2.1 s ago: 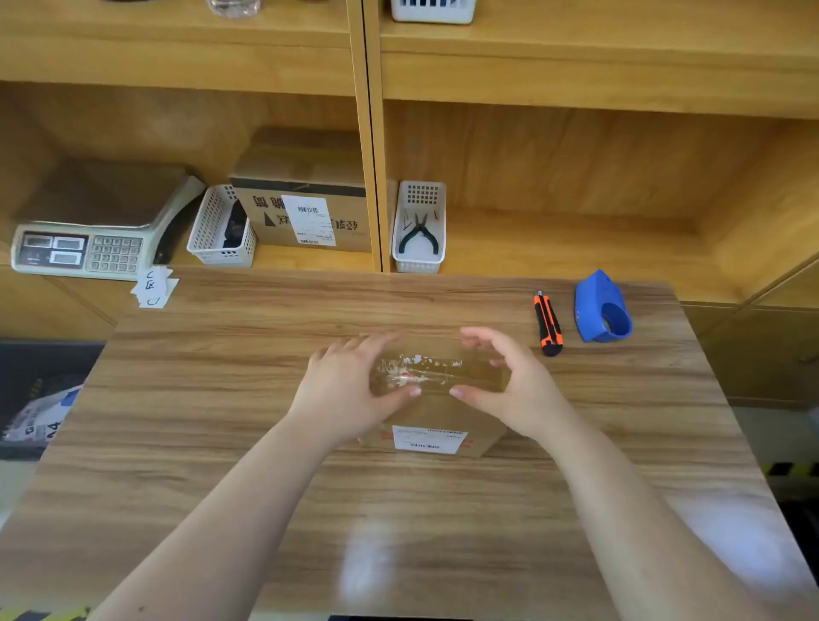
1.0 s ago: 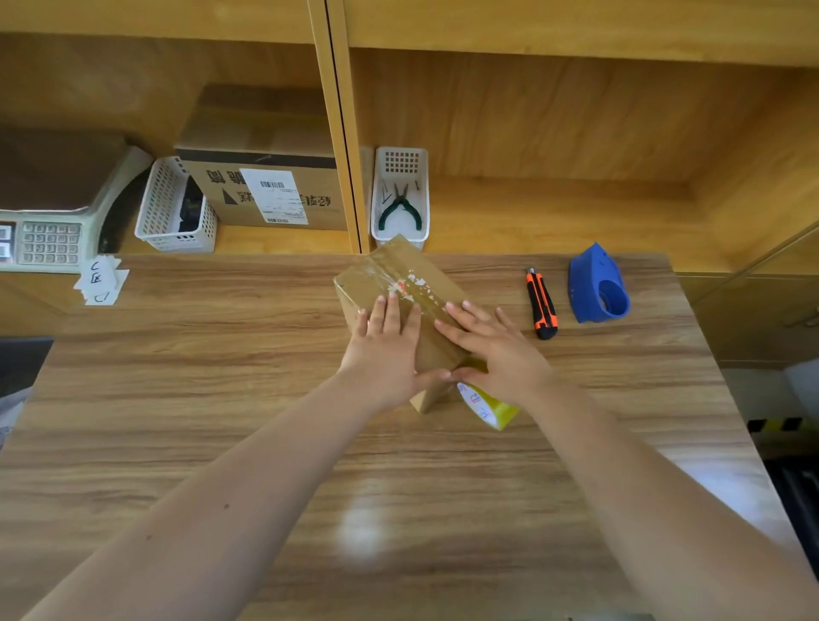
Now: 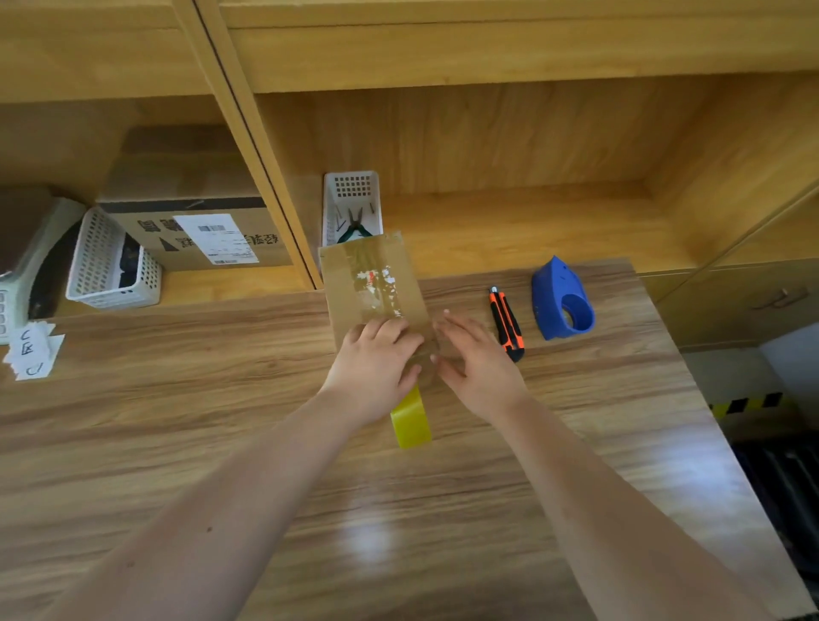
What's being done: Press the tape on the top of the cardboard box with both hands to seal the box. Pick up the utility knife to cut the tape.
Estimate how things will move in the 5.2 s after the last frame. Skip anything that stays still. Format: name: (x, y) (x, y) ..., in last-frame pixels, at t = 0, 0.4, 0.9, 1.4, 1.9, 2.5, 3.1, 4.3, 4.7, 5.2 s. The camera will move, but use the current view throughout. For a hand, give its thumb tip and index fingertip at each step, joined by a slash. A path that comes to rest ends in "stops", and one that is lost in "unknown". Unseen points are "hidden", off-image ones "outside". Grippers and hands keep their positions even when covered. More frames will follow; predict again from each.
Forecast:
small taped cardboard box: (376, 301) (395, 334) stops
yellowish tape roll: (409, 420) (407, 415) (403, 408) (403, 408) (403, 422) (402, 454) (396, 475) (391, 498) (383, 512) (347, 517)
orange and black utility knife: (507, 324) (505, 316) (505, 316) (498, 324) (493, 326) (505, 386) (483, 418) (445, 476) (448, 500) (431, 543)
left hand: (420, 366)/(422, 337) (474, 385)/(482, 370) (410, 427)/(405, 404) (412, 414)/(404, 416) (404, 422)/(411, 421) (403, 450)/(408, 446) (390, 472)/(401, 465) (385, 492)/(392, 481) (379, 508)/(388, 496) (358, 540)/(370, 512)
right hand: (439, 356)/(440, 325) (500, 338)/(501, 314) (504, 341)/(515, 319) (492, 341)/(510, 340) (495, 353)/(484, 339) (510, 390)/(493, 389) (490, 423)/(507, 438) (460, 467)/(501, 454) (469, 483)/(502, 473) (456, 518)/(465, 521)

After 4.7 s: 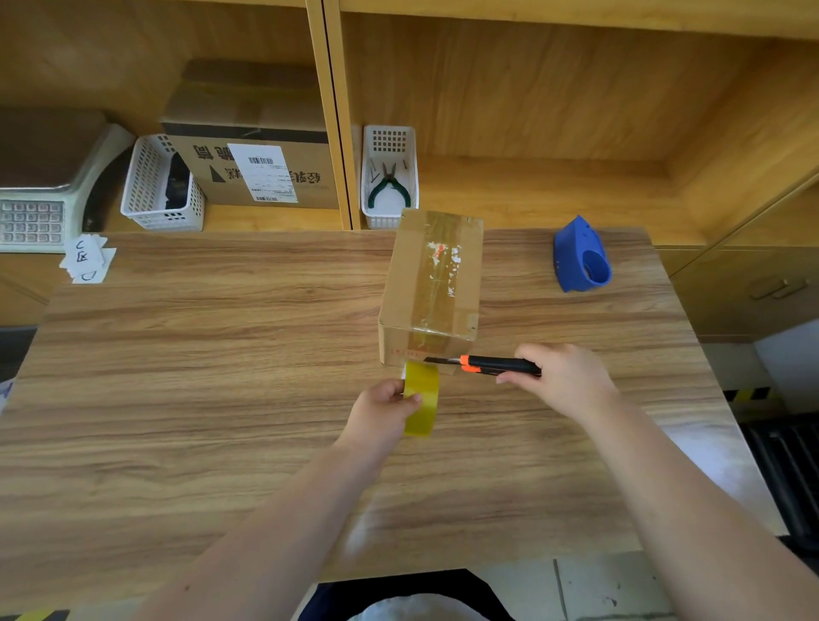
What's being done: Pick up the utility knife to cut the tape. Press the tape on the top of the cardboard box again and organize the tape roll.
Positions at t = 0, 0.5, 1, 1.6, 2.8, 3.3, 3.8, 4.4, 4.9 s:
yellowish tape roll: (421, 398) (383, 411) (388, 418) (387, 420) (387, 420) (387, 421) (390, 406) (409, 400) (422, 390)
orange and black utility knife: (493, 366) (467, 417) (459, 432) (470, 441) stops
left hand: (417, 397)/(424, 391) (391, 432)/(401, 412) (386, 481)/(394, 452) (437, 336)/(423, 269) (410, 333)/(424, 265) (391, 410)/(389, 369) (396, 437)/(409, 387) (412, 418)/(406, 351) (442, 392)/(430, 350)
right hand: (498, 380)/(527, 375) (478, 423)/(487, 425) (474, 439)/(480, 436) (438, 335)/(459, 285) (444, 333)/(453, 275) (416, 446)/(431, 396) (410, 434)/(420, 401) (432, 383)/(427, 383) (435, 335)/(433, 345)

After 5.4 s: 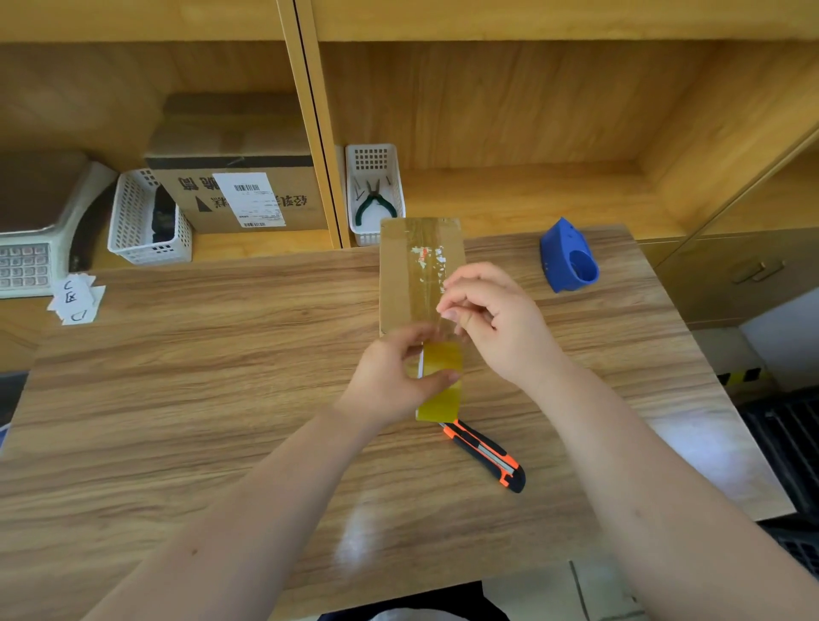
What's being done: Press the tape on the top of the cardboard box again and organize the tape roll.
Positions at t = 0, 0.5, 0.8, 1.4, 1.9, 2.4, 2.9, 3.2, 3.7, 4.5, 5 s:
yellowish tape roll: (439, 382) (458, 362) (472, 370) (471, 345) (476, 344) (469, 310) (444, 285) (453, 290) (441, 286) (403, 288) (423, 313)
left hand: (460, 378)/(445, 333) (448, 289)/(451, 304) (460, 291)/(460, 307) (451, 287)/(456, 303) (472, 290)/(443, 243) (461, 272)/(450, 258) (459, 278)/(445, 229) (461, 299)/(441, 238) (468, 327)/(442, 240) (432, 342)/(398, 201) (423, 356)/(463, 232)
right hand: (450, 312)/(441, 315) (458, 300)/(471, 240) (479, 310)/(483, 296) (472, 295)/(470, 280) (466, 282)/(465, 274) (464, 258)/(462, 253) (451, 219)/(448, 213) (453, 211)/(454, 206) (443, 243)/(445, 239) (439, 314)/(406, 246) (414, 356)/(420, 254)

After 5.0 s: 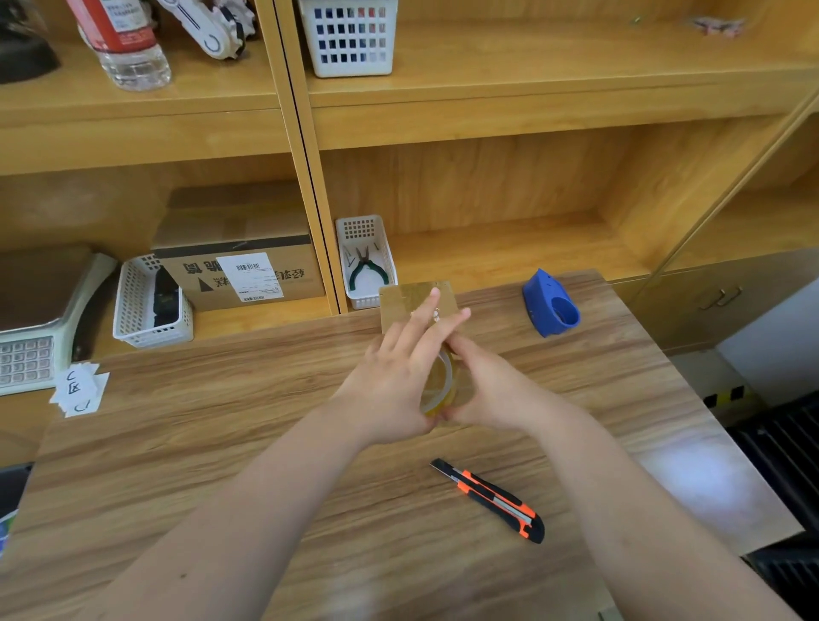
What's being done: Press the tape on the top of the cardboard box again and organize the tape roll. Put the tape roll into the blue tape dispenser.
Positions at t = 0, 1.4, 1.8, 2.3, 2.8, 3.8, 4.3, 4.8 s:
yellowish tape roll: (438, 380) (621, 281) (615, 274) (597, 288) (593, 295) stops
left hand: (440, 419)/(466, 307) (614, 279)/(596, 274) (603, 267)/(605, 269) (593, 265)/(584, 272) (588, 273)/(585, 273) (576, 281)/(565, 269) (549, 318)/(541, 304) (532, 404)/(519, 375)
right hand: (432, 419)/(426, 325) (626, 308)/(638, 267) (619, 297)/(633, 265) (601, 306)/(613, 280) (587, 308)/(613, 286) (597, 300)/(598, 282) (574, 340)/(577, 318) (523, 421)/(522, 396)

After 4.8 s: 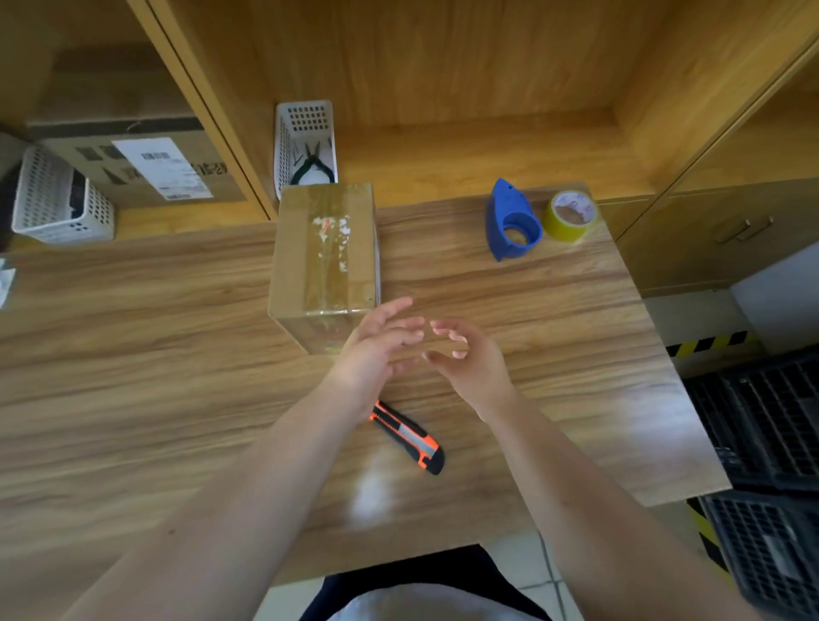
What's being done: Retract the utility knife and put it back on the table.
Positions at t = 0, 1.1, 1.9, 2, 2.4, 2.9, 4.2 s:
orange and black utility knife: (406, 435) (380, 418) (423, 384) (430, 374) (449, 347) (459, 300) (466, 233)
left hand: (420, 338)/(416, 302) (362, 415)/(377, 419) (410, 357)/(420, 362) (416, 345)/(425, 351) (432, 315)/(443, 324) (437, 252)/(452, 266) (448, 207)/(458, 215)
right hand: (425, 355)/(432, 327) (385, 442)/(390, 417) (415, 364)/(407, 403) (420, 353)/(409, 398) (443, 332)/(426, 357) (460, 307)/(450, 309) (474, 263)/(477, 247)

